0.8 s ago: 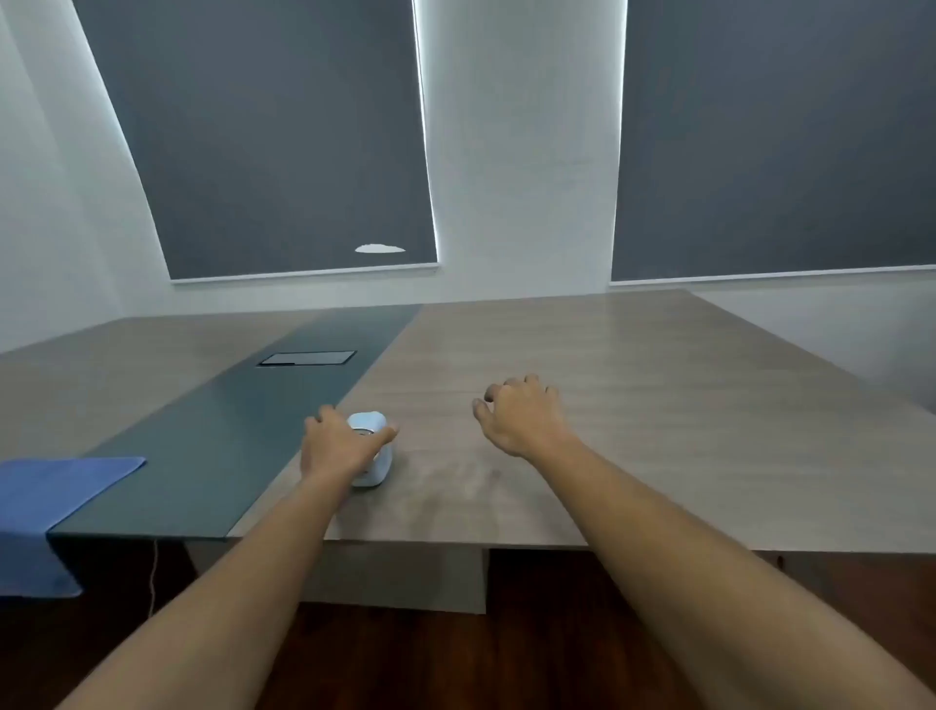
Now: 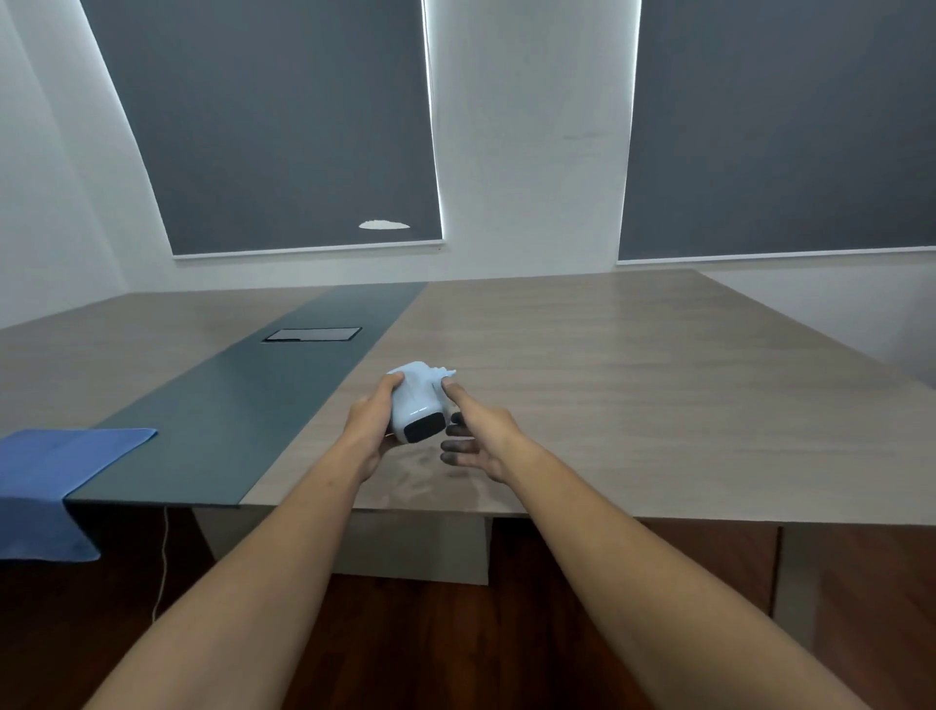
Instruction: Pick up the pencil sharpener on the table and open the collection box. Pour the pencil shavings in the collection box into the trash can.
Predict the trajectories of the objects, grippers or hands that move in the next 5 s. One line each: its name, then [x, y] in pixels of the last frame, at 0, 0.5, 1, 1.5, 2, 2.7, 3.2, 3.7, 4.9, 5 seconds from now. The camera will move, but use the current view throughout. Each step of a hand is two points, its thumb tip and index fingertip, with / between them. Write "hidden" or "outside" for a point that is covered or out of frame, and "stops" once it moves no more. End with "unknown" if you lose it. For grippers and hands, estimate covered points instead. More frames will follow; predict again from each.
light blue pencil sharpener: [418, 401] [479, 386] [566, 390] [625, 429] stops
translucent blue shavings collection box: hidden [516, 400] [673, 404] [865, 482] outside outside outside outside outside outside
left hand: [403, 376]/[409, 386] [469, 357]/[476, 368] [575, 374]/[546, 366] [657, 433]/[611, 402] outside outside outside outside outside outside/[884, 687]
right hand: [440, 383]/[444, 420] [510, 376]/[510, 395] [693, 391]/[694, 400] [888, 501]/[899, 473] outside outside outside outside outside outside

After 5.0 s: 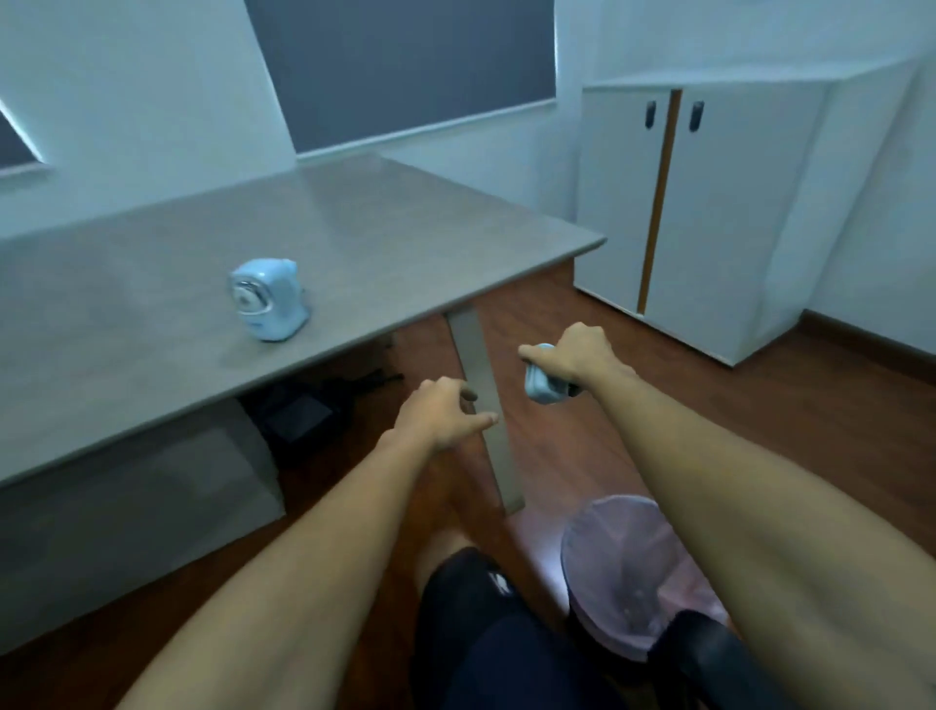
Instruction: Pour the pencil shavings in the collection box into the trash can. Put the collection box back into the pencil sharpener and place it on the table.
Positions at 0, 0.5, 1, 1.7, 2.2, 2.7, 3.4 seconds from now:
light blue pencil sharpener: [269, 299] [266, 300] [260, 299] [179, 276] [26, 329] outside outside
translucent blue shavings collection box: [546, 376] [354, 281] [312, 273] hidden hidden hidden hidden
left hand: [502, 416]/[475, 399] [254, 287]/[212, 273] [235, 273]/[203, 280] [132, 245]/[125, 260] outside outside [19, 301]/outside
right hand: [516, 348]/[558, 370] [336, 258]/[366, 277] [312, 250]/[334, 261] [177, 262]/[199, 282] [48, 275]/[99, 315] [38, 314]/[73, 347] [165, 279]/[192, 288]

